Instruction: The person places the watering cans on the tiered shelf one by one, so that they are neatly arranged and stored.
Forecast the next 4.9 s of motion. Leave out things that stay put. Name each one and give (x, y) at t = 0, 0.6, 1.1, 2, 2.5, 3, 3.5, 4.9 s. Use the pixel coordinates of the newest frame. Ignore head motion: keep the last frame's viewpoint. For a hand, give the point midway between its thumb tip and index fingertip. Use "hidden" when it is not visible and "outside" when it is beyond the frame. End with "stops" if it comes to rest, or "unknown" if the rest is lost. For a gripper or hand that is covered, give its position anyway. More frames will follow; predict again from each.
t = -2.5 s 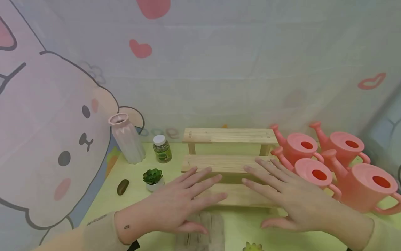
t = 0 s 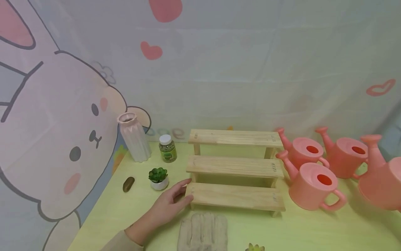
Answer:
pink watering can: hidden (335, 135) (253, 123) (215, 120) (211, 121) stops

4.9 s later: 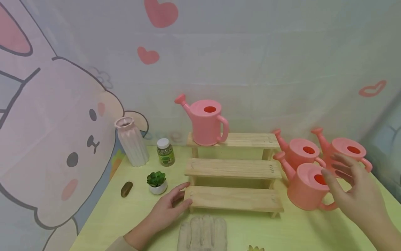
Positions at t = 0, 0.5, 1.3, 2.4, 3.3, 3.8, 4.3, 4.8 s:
pink watering can: (309, 187) (309, 187) (308, 188) (324, 175) (308, 126) (277, 120) (263, 122) (261, 123)
right hand: (315, 162) (326, 180) (320, 194) (336, 186) (319, 142) (290, 130) (278, 126) (276, 125)

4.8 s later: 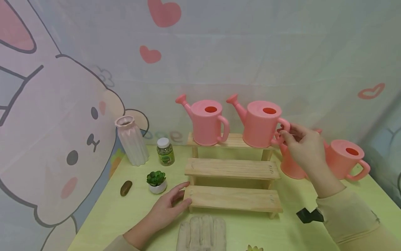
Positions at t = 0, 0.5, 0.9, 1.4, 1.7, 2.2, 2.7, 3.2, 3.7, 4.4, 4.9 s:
pink watering can: (342, 159) (342, 159) (342, 159) (342, 159) (342, 159) (342, 159) (342, 161) (344, 163) (363, 146) (348, 119) (272, 131)
right hand: (276, 126) (276, 126) (294, 130) (336, 146) (347, 157) (349, 164) (351, 169) (351, 172) (361, 160) (348, 147) (284, 158)

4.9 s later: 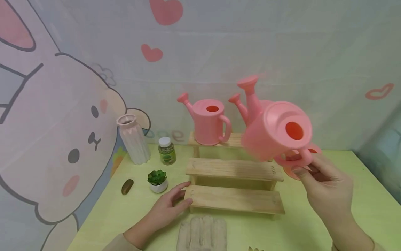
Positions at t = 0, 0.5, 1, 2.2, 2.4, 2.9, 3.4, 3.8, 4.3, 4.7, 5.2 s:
pink watering can: (276, 132) (219, 148) (206, 158) stops
right hand: (287, 159) (237, 166) (222, 169) (219, 167) (218, 167) (221, 166) (261, 161) (301, 158) (320, 160) (314, 164) (313, 165)

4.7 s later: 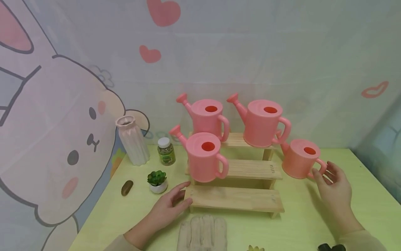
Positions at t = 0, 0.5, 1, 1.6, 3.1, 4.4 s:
pink watering can: (300, 159) (301, 160) (301, 160) (322, 142) (274, 151) (262, 159)
right hand: (312, 162) (311, 163) (309, 166) (328, 155) (292, 167) (276, 169)

